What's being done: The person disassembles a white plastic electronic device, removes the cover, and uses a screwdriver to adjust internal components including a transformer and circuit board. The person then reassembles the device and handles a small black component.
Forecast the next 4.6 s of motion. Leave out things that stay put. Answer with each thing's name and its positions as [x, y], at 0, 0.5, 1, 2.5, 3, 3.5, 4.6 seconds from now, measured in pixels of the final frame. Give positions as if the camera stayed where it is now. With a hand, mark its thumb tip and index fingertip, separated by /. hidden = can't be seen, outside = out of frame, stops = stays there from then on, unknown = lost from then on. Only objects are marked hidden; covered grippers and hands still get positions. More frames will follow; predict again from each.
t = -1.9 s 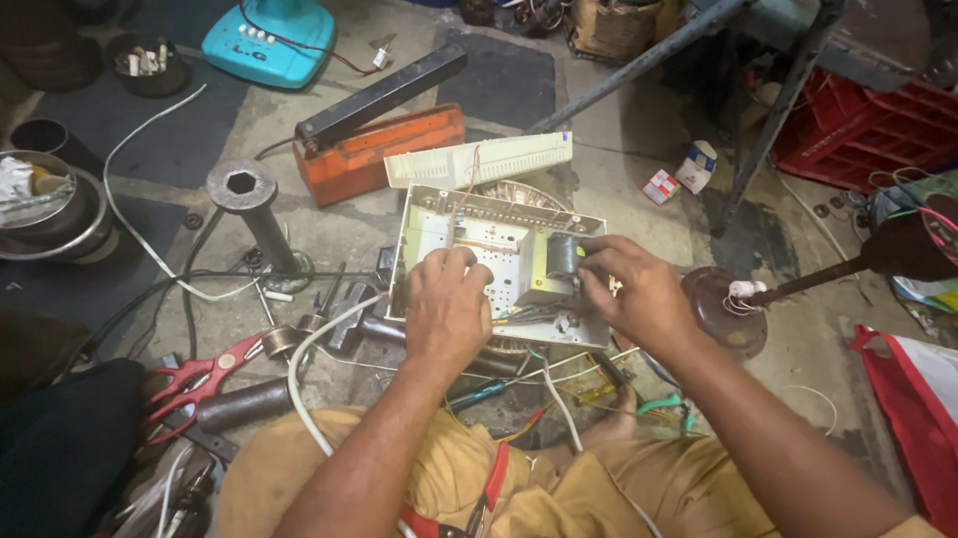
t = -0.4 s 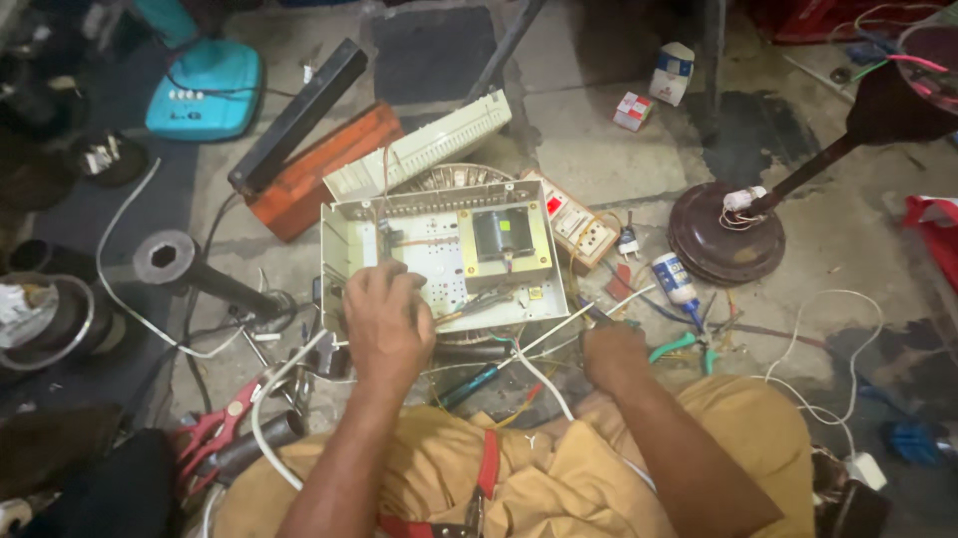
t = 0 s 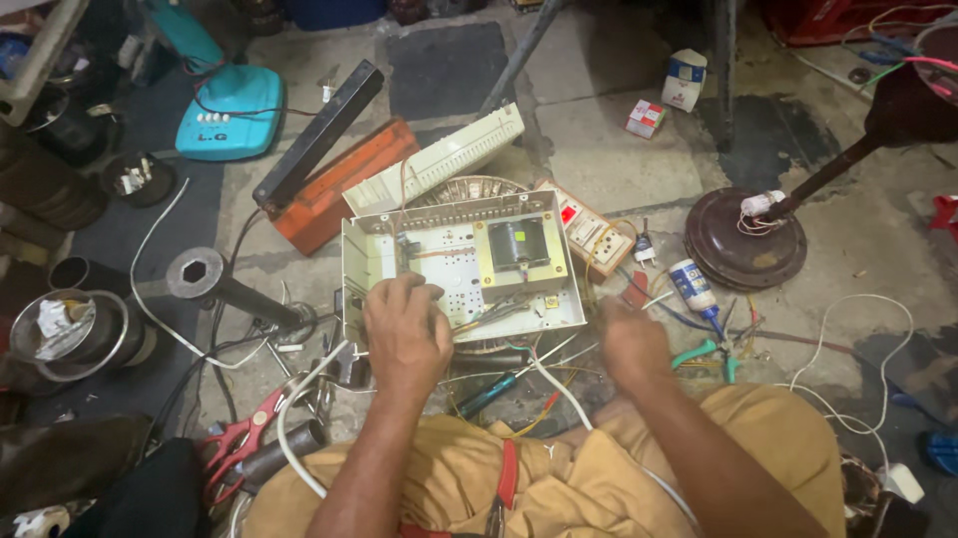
yellow-handled screwdriver: [591, 299] [644, 266] [603, 253] [615, 303] [603, 285] [595, 280] [606, 279]
right hand: [609, 327]/[608, 312] [634, 257]/[633, 251] [592, 245]/[601, 237] [617, 276]/[583, 278] [592, 266]/[585, 266] [584, 270]/[579, 267] [581, 270]/[582, 265]

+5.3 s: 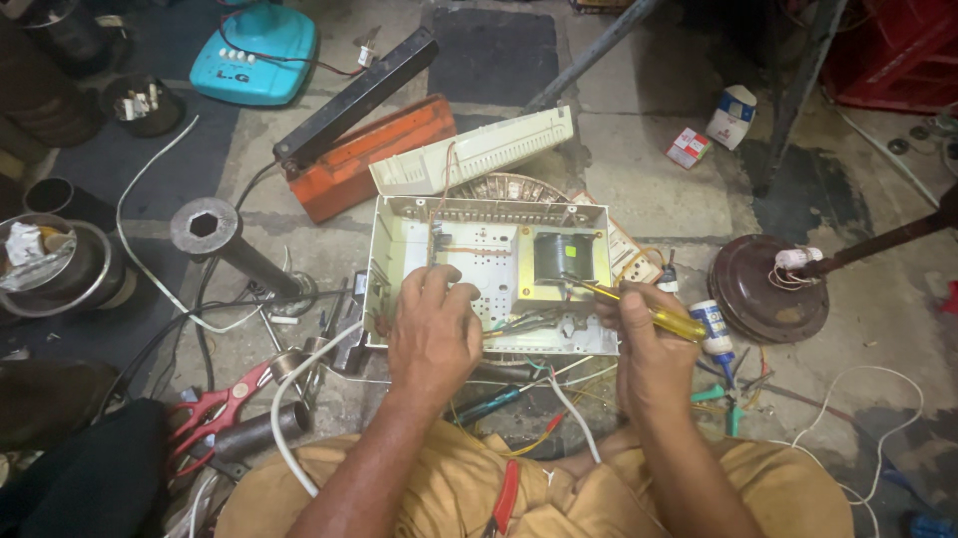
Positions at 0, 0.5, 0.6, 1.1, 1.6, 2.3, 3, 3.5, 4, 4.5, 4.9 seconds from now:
yellow-handled screwdriver: [647, 309] [608, 331] [623, 328] [654, 307] [661, 277] [656, 280] [662, 280] [655, 284] [660, 281] stops
right hand: [629, 300]/[626, 286] [590, 326]/[589, 312] [601, 317]/[601, 301] [630, 301]/[633, 293] [611, 278]/[623, 269] [610, 283]/[621, 272] [607, 279]/[620, 268] [599, 284]/[610, 276] [605, 280]/[620, 270] stops

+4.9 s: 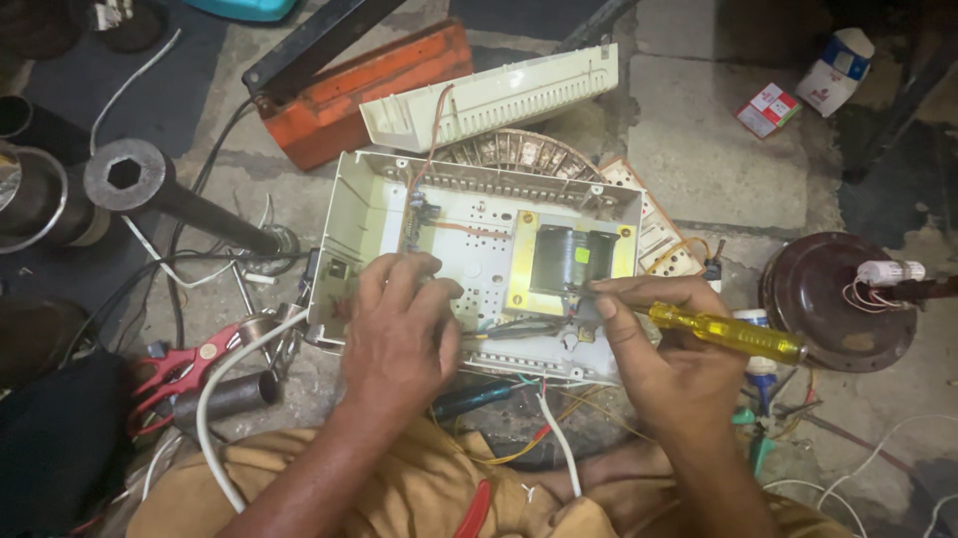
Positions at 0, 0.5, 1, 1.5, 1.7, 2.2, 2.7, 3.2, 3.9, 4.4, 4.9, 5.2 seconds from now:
yellow-handled screwdriver: [686, 321] [683, 319] [684, 320] [685, 320] [683, 321] [768, 295] [812, 290] [800, 288] [757, 267] [751, 269] [755, 278] [755, 279]
left hand: [445, 322]/[452, 292] [445, 322]/[450, 293] [448, 322]/[452, 292] [447, 321]/[453, 292] [448, 321]/[453, 291] [444, 318]/[450, 288] [447, 318]/[456, 282] [441, 319]/[448, 287] [442, 320]/[449, 289] [414, 297]/[411, 270] [300, 250]/[270, 213] [321, 255]/[302, 224]
right hand: [607, 308]/[629, 298] [607, 308]/[629, 300] [608, 307]/[631, 296] [608, 307]/[631, 295] [608, 308]/[629, 296] [716, 269]/[732, 270] [788, 266]/[797, 271] [762, 269]/[758, 263] [720, 261]/[718, 261] [722, 267]/[719, 265] [725, 277]/[720, 279] [726, 277]/[721, 280]

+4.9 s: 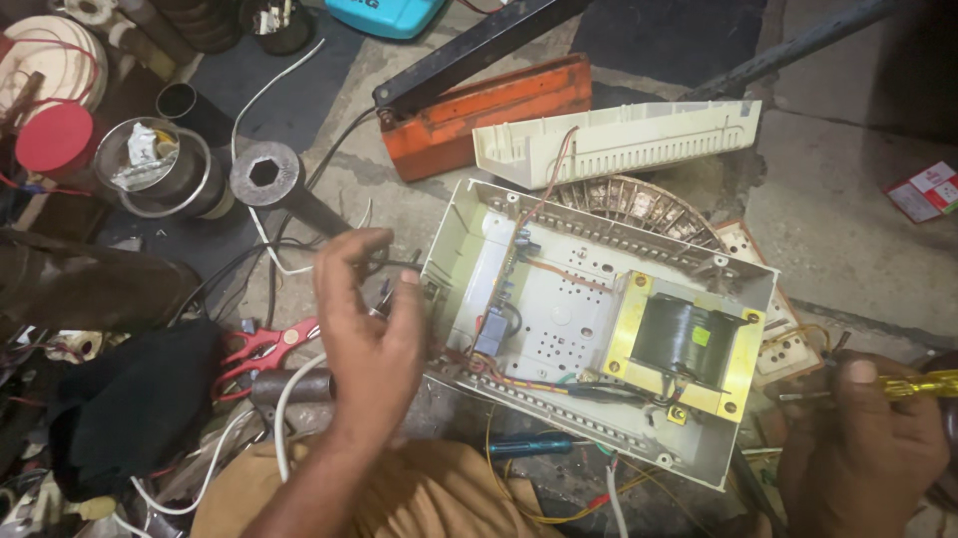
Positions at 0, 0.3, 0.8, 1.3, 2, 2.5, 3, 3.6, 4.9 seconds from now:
open white plastic device housing with transformer: [593, 329] [593, 329] [586, 332] [593, 331] [583, 325] [624, 329] [594, 292] [606, 284] [666, 276]
yellow-handled screwdriver: [895, 387] [895, 388] [896, 391] [783, 333] [773, 433] [950, 529] [685, 473] [793, 458] [798, 470]
left hand: [406, 277]/[386, 239] [422, 284]/[412, 252] [427, 284]/[410, 252] [435, 274]/[438, 255] [430, 295]/[433, 269] [448, 291]/[465, 279] [463, 297]/[467, 280] [456, 306]/[469, 295] [542, 265]/[538, 259]
right hand: [854, 378]/[846, 378] [856, 378]/[848, 380] [845, 376]/[847, 374] [768, 369]/[750, 356] [723, 461]/[731, 433] [797, 512]/[856, 447] [574, 449]/[713, 379] [653, 450]/[778, 380] [673, 423]/[750, 390]

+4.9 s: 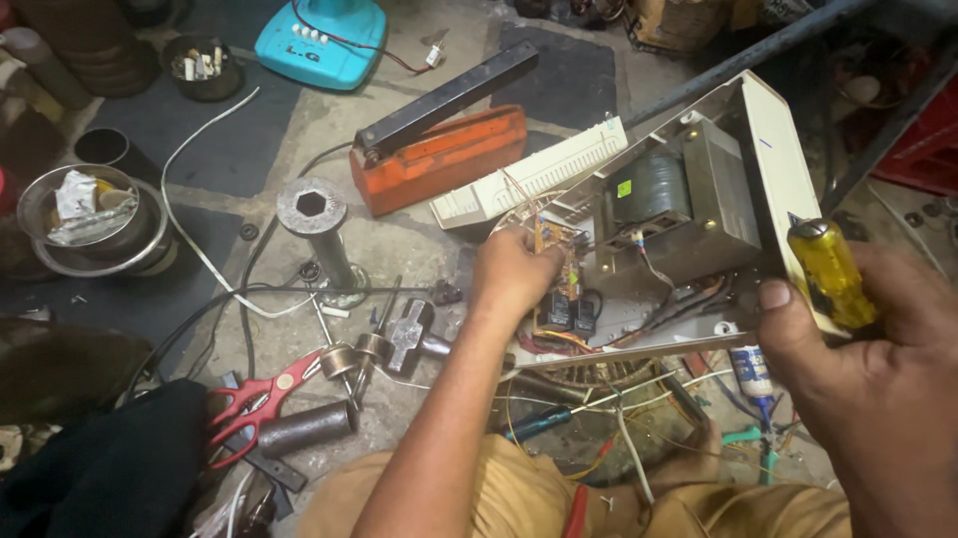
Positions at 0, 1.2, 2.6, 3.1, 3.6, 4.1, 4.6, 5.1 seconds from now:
open white plastic device housing with transformer: [659, 242] [668, 258] [664, 252] [660, 248] [648, 243] [657, 215] [649, 209] [655, 224]
yellow-handled screwdriver: [835, 279] [894, 302] [867, 297] [859, 295] [841, 271] [824, 189] [787, 157] [810, 195]
left hand: [559, 250]/[547, 249] [574, 258]/[554, 256] [558, 281]/[561, 251] [554, 277]/[556, 253] [546, 266]/[552, 241] [538, 255]/[553, 234] [535, 256]/[552, 240] [525, 254]/[563, 223]
right hand: [769, 280]/[794, 257] [845, 315]/[839, 323] [819, 307]/[841, 303] [811, 309]/[839, 306] [786, 268]/[814, 254] [771, 201]/[812, 168] [730, 185]/[778, 141] [757, 210]/[799, 184]

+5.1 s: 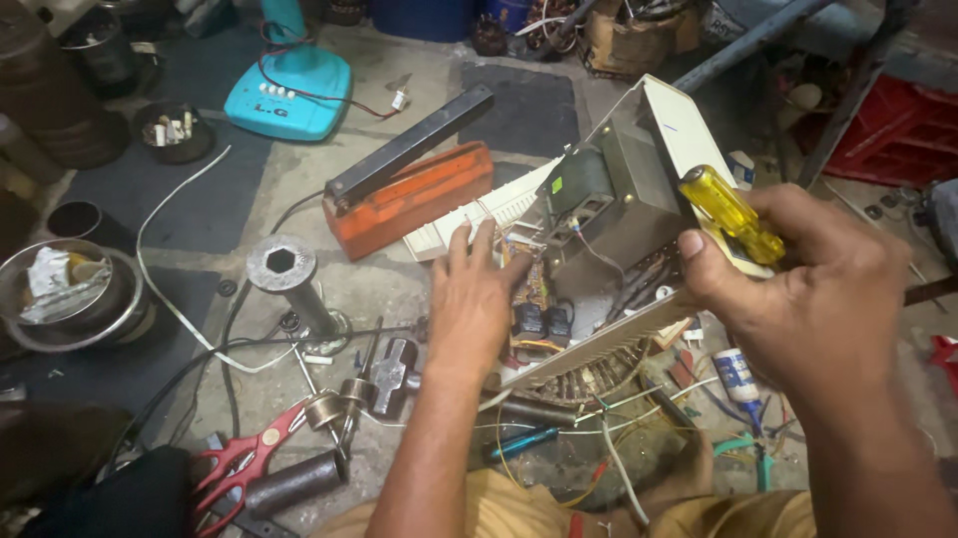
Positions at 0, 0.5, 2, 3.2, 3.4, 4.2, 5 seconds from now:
open white plastic device housing with transformer: [611, 251] [615, 248] [623, 249] [605, 226] [602, 223] [582, 223] [588, 227]
yellow-handled screwdriver: [737, 220] [748, 224] [757, 232] [771, 136] [756, 118] [708, 114] [713, 153]
left hand: [497, 288]/[530, 254] [495, 294]/[534, 251] [500, 282]/[535, 244] [485, 272]/[468, 221] [484, 275]/[469, 224] [479, 280]/[462, 230] [482, 278]/[463, 236]
right hand: [692, 237]/[727, 209] [699, 240]/[735, 217] [717, 240]/[750, 212] [737, 150]/[758, 147] [725, 135]/[758, 125] [673, 132]/[711, 117] [680, 182]/[708, 159]

